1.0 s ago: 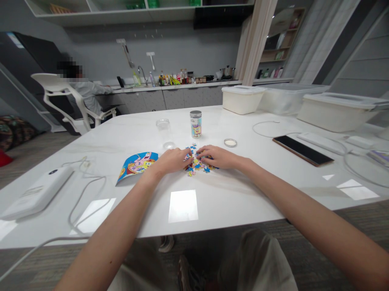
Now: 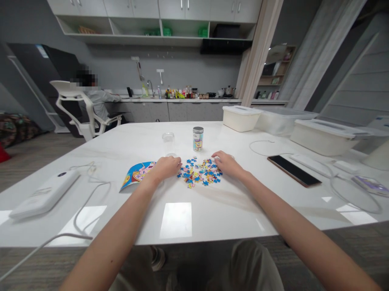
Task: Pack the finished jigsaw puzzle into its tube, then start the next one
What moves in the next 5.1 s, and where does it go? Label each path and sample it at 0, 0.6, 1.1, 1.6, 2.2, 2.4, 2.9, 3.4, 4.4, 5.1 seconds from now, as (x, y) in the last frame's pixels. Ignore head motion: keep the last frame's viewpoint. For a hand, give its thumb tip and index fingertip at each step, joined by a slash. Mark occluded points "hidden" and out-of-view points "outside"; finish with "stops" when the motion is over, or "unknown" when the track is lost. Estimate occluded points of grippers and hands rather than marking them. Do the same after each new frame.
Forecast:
left hand: (180, 164)/(178, 165) (185, 171)/(183, 170) (189, 169)/(186, 165) (196, 178)/(190, 169) (205, 187)/(207, 182) (201, 180)/(204, 180) (197, 172)/(195, 174) (197, 177)/(198, 173) stops
right hand: (216, 159)/(211, 158) (213, 164)/(207, 165) (209, 166)/(203, 166) (205, 174)/(202, 167) (208, 173)/(204, 168) (207, 171)/(203, 168) (209, 164)/(204, 165) (216, 170)/(209, 164) (217, 170)/(214, 170) (216, 175)/(212, 174)

